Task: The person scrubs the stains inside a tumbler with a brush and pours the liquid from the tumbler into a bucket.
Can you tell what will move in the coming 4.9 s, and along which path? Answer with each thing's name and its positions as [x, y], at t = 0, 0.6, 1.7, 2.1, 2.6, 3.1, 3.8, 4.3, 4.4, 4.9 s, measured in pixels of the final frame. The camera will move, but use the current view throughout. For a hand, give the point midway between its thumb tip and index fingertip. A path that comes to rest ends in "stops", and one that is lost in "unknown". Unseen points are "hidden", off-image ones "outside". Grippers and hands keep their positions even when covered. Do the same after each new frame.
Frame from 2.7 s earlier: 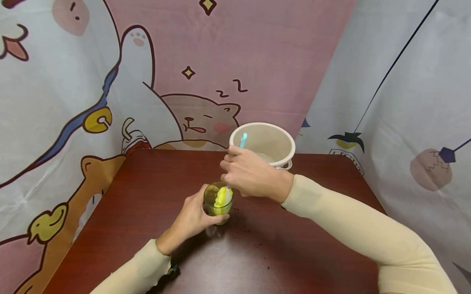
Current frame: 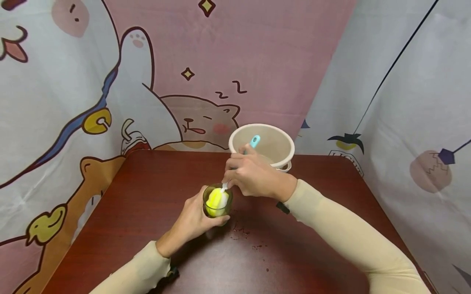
yellow sponge brush with teal handle: [233, 176] [238, 181] [244, 183] [241, 184] [241, 185] [241, 185] [236, 174] [229, 173] [229, 175] [228, 180]
right hand: [231, 183] [237, 187] [239, 186] [237, 189] [240, 190] [243, 186] [233, 178] [229, 181] [228, 185] [230, 189]

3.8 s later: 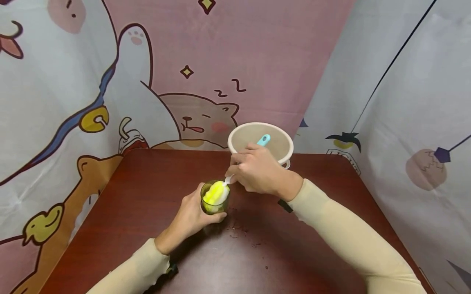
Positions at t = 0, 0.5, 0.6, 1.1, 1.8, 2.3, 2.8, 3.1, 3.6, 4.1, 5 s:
yellow sponge brush with teal handle: [235, 172] [229, 172] [229, 173] [228, 178] [236, 168] [245, 164] [233, 172] [223, 179] [219, 176] [218, 170] [225, 176]
right hand: [233, 177] [228, 180] [228, 184] [230, 187] [235, 171] [245, 165] [237, 178] [228, 184] [222, 180] [223, 174] [233, 179]

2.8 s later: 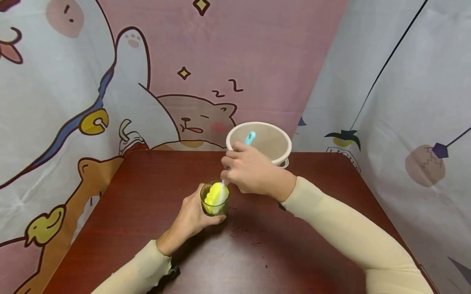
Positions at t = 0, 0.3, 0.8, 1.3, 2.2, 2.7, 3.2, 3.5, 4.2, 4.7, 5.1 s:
yellow sponge brush with teal handle: [230, 171] [221, 179] [216, 176] [215, 170] [222, 175] [215, 177] [219, 172] [223, 171] [221, 177] [218, 175] [223, 174]
right hand: [234, 177] [226, 183] [219, 180] [220, 173] [230, 178] [219, 178] [224, 172] [232, 177] [224, 184] [220, 178] [228, 178]

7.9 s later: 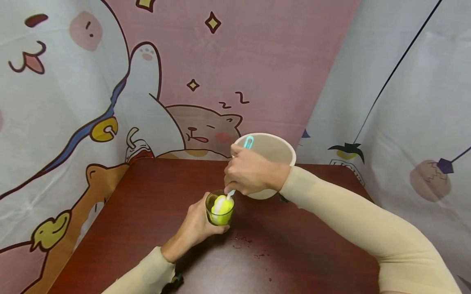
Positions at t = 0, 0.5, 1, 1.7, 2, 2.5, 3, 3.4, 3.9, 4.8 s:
yellow sponge brush with teal handle: [235, 183] [248, 175] [263, 180] [279, 202] [288, 207] [290, 217] [290, 220] stops
right hand: [231, 191] [244, 180] [260, 183] [278, 204] [288, 210] [289, 220] [289, 223] [290, 221] [291, 208] [298, 164]

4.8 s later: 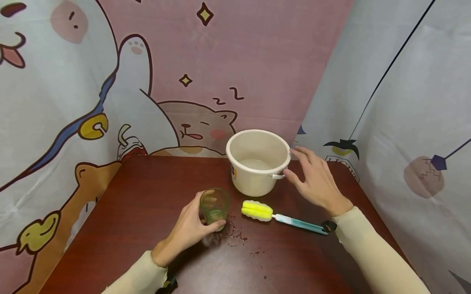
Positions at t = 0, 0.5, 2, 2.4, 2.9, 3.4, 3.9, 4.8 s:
green translucent tumbler: [214, 208] [214, 208] [214, 208] [215, 208] [214, 200] [214, 181] [218, 163] [224, 144]
left hand: [224, 208] [224, 207] [225, 208] [225, 207] [225, 198] [225, 181] [227, 165] [229, 144]
right hand: [293, 162] [282, 150] [273, 146] unknown

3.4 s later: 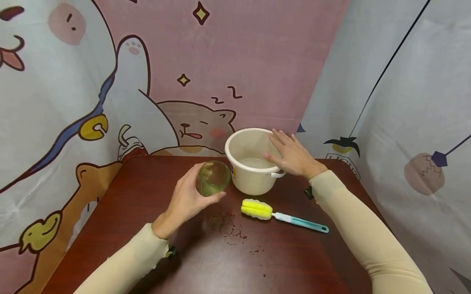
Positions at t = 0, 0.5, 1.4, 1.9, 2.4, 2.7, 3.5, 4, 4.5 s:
green translucent tumbler: [213, 180] [217, 162] [222, 143] [222, 138] [224, 134] [224, 133] [226, 132] stops
left hand: [223, 180] [225, 164] [227, 143] [227, 140] [229, 135] [230, 133] [234, 132] [236, 133] [239, 132]

